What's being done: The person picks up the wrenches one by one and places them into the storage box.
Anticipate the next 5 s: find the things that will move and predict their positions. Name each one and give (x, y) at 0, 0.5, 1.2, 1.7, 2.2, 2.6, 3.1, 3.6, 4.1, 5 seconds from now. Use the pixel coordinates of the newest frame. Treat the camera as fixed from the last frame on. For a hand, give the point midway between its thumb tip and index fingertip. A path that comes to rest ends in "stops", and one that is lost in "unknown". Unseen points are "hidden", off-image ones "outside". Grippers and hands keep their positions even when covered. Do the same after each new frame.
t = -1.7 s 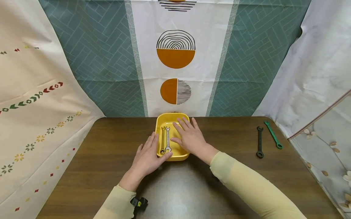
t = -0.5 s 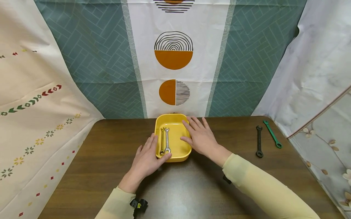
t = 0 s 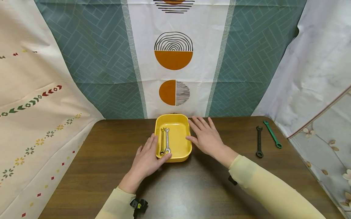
right hand: (186, 129) (192, 129) (204, 129) (210, 128) (218, 128) (225, 128) (231, 129) (235, 129) (240, 129) (248, 131)

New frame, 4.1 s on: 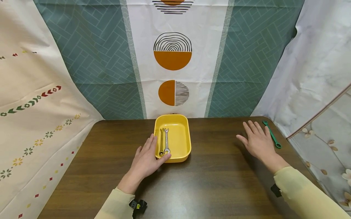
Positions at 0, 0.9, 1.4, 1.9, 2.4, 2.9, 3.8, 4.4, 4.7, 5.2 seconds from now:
right hand: (239, 129) (247, 131) (250, 133) (252, 135) (255, 137) (255, 138) (251, 138) (251, 139) stops

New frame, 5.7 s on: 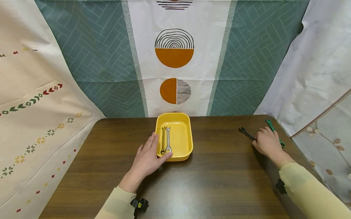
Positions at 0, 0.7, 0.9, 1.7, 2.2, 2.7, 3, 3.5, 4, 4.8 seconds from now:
black combination wrench: (254, 140) (253, 141) (253, 141) (253, 141) (252, 142) (250, 143) (248, 141) (245, 140) (241, 139) (236, 139)
right hand: (255, 142) (254, 145) (254, 145) (253, 146) (251, 145) (248, 144) (247, 142) (244, 141) (240, 141) (234, 141)

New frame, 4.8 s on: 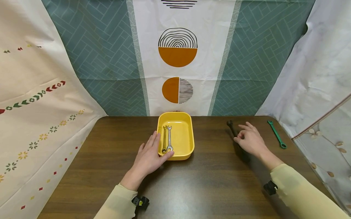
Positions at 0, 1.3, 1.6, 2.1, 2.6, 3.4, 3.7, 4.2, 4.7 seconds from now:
black combination wrench: (237, 139) (227, 139) (224, 138) (219, 137) (213, 135) (206, 131) (203, 129) (196, 126) (190, 127)
right hand: (236, 141) (226, 139) (222, 139) (218, 138) (212, 136) (204, 132) (201, 130) (194, 127) (187, 126)

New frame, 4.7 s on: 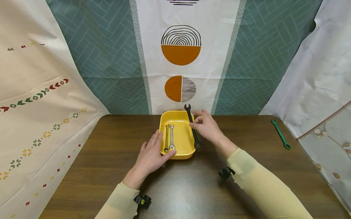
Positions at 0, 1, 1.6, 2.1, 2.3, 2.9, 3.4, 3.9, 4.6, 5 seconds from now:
black combination wrench: (192, 127) (184, 129) (181, 130) (179, 131) (179, 131) (179, 132) (179, 134) (180, 136) stops
right hand: (190, 126) (182, 128) (178, 130) (176, 132) (177, 131) (176, 132) (177, 135) (179, 137) stops

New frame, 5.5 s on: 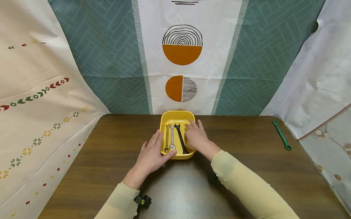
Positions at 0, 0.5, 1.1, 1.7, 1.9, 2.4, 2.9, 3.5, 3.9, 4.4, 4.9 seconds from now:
right hand: (185, 142) (181, 142) (177, 143) (177, 143) (177, 140) (178, 132) (182, 129) (188, 128) (192, 127) (199, 126) (207, 125)

